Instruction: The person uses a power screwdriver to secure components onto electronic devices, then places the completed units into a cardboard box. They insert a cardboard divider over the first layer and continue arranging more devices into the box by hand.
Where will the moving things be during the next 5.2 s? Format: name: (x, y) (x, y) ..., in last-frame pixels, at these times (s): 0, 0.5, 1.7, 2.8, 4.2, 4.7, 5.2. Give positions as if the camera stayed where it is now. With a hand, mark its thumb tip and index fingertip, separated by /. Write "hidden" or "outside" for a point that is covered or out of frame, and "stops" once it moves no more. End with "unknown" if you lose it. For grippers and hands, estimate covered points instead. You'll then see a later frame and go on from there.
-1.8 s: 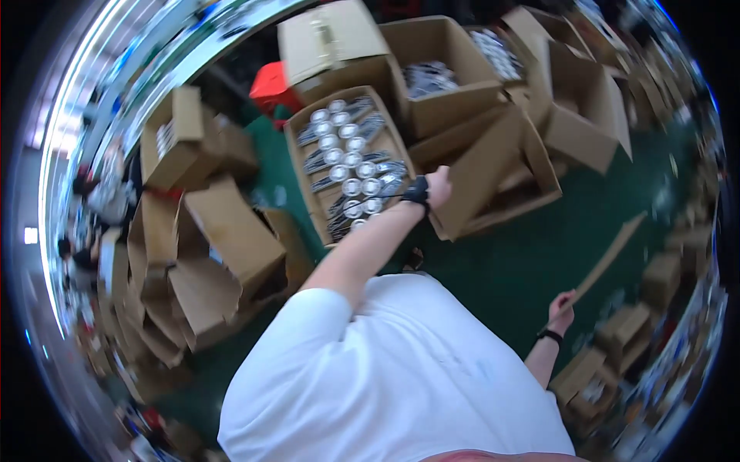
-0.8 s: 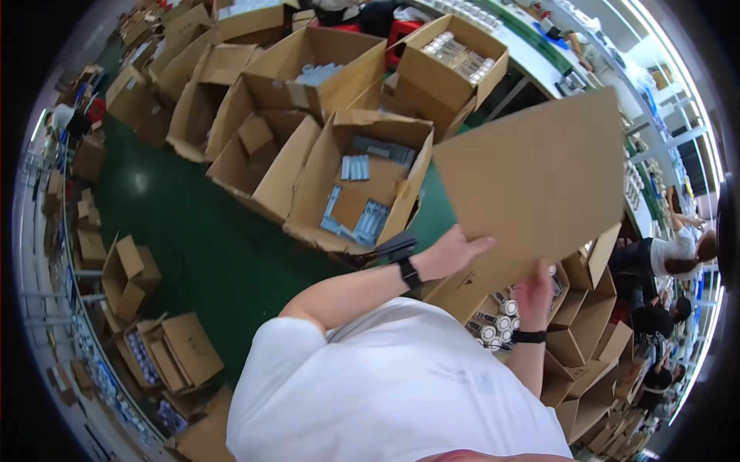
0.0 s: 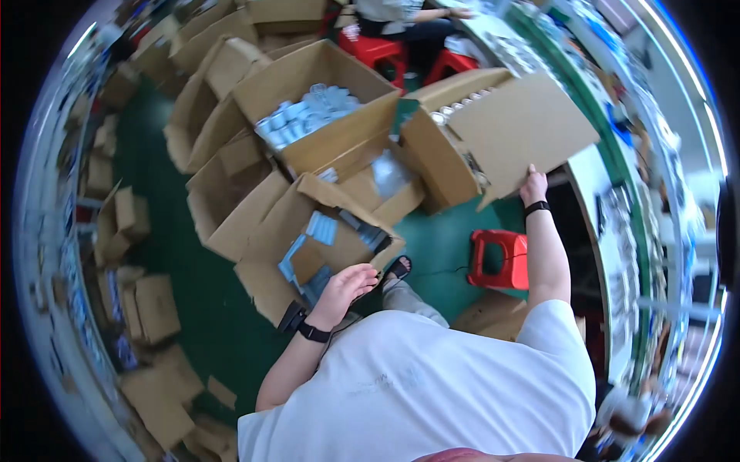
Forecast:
large plain cardboard sheet: (523, 133) (475, 131) stops
creased cardboard strip: (239, 155) (239, 155) (239, 155) (236, 156) (171, 287) (250, 345) (292, 296)
left hand: (361, 275)/(370, 267) (357, 283)/(360, 275) (236, 305)/(239, 296) (233, 173)/(236, 175) (154, 260)/(158, 251) (218, 316)/(225, 316) (252, 281)/(259, 282)
right hand: (530, 160)/(532, 155) (485, 151)/(481, 152) (484, 157)/(481, 152) (274, 362)/(286, 361) (211, 360)/(220, 348) (315, 421)/(318, 408) (377, 376)/(364, 365)

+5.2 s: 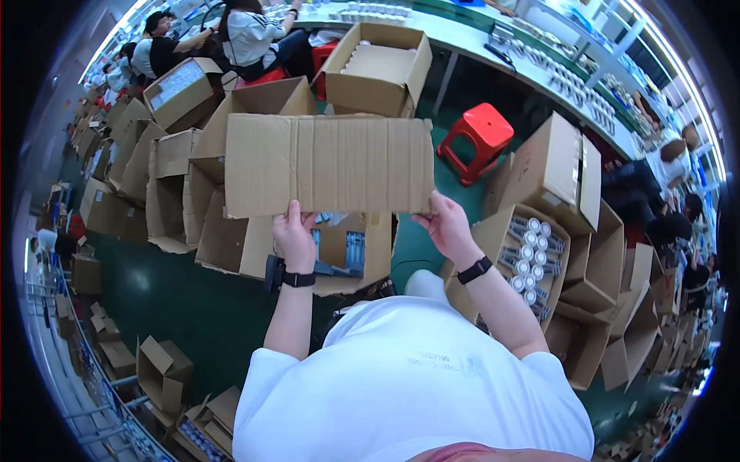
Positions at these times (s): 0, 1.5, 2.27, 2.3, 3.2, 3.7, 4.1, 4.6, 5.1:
creased cardboard strip: (330, 165) (407, 46) (385, 50) (383, 49) (384, 61) stops
left hand: (293, 204)/(299, 204) (384, 54)/(367, 53) (383, 61)/(366, 50) (383, 60)/(366, 48) (379, 57)/(362, 52) (379, 59)/(364, 51) (374, 62)/(361, 54) (372, 72)/(356, 65) unknown
right hand: (438, 191)/(423, 193) (425, 27)/(426, 28) (403, 56)/(404, 50) (405, 59)/(407, 51) (413, 66)/(422, 77) (408, 73)/(416, 84) (398, 62)/(411, 64) (398, 70)/(391, 59) (408, 77)/(396, 69)

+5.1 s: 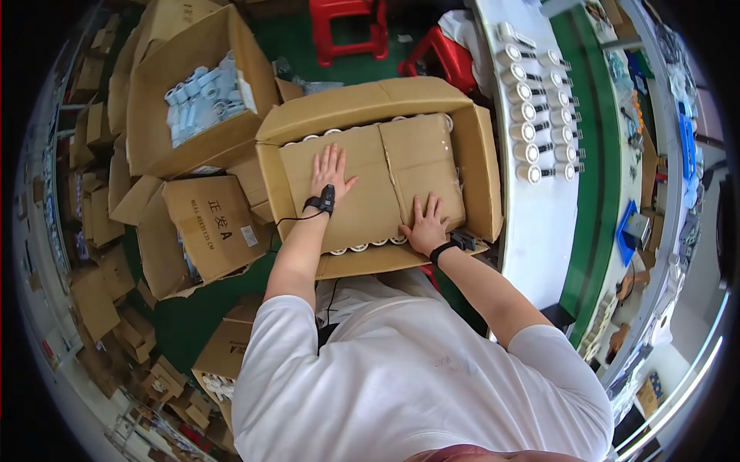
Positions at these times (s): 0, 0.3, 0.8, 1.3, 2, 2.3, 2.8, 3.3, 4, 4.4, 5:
right hand: (404, 228)/(421, 197) (413, 217)/(439, 191) (417, 231)/(449, 211) (416, 230)/(431, 202) (419, 242)/(439, 211) (419, 241)/(441, 213) (423, 249)/(435, 230) (365, 348)/(365, 348) (300, 370)/(298, 368) (390, 388)/(387, 387) (331, 339)/(334, 337)

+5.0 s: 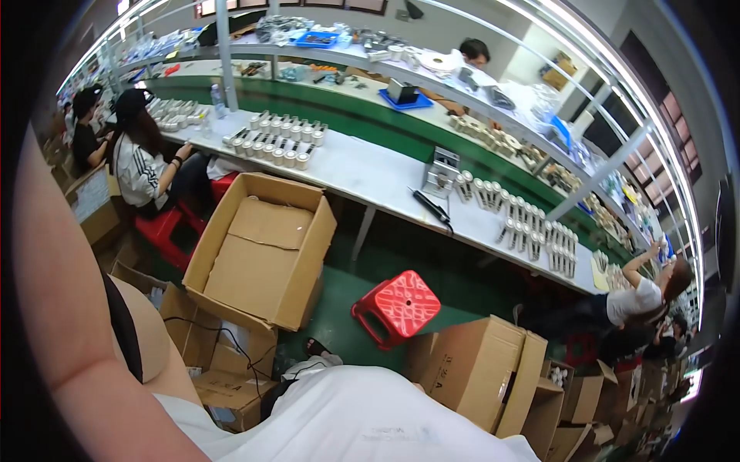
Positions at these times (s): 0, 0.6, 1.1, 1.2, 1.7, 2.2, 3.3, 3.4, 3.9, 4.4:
white handheld fan: (302, 159) (302, 159) (302, 159) (303, 160) (306, 163) hidden (224, 278) (222, 277) (229, 283) (229, 283)
white handheld fan: (289, 156) (289, 156) (289, 156) (289, 156) (293, 157) (290, 155) (225, 299) stops
left hand: (231, 249)/(166, 74) (231, 315)/(219, 306) (274, 339)/(267, 343) (276, 341)/(270, 347) (274, 342)/(269, 348) (275, 346)/(269, 352) (279, 325)/(270, 330) (282, 328)/(274, 332) (278, 351)/(273, 357) (279, 355)/(279, 364)
right hand: (398, 383)/(400, 381) (368, 253)/(365, 254) (302, 166)/(306, 150) (295, 168)/(301, 150) (299, 159)/(302, 147) (293, 170)/(299, 155) (246, 300)/(224, 295) (245, 299)/(222, 294) (302, 148)/(304, 133) (311, 147)/(318, 136)

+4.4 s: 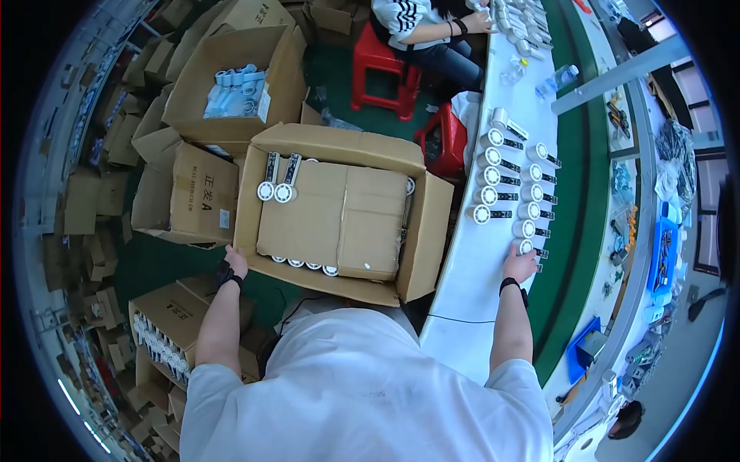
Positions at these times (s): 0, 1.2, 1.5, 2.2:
white handheld fan: (526, 264) (343, 184) (346, 178) (319, 194)
white handheld fan: (528, 247) (322, 196) (324, 190) (301, 190)
left hand: (238, 250)/(232, 249) (254, 251)/(251, 245) (253, 251)/(249, 244) (238, 251)/(232, 247)
right hand: (513, 246)/(531, 252) (312, 212)/(315, 189) (314, 206)/(317, 183) (523, 226)/(546, 229)

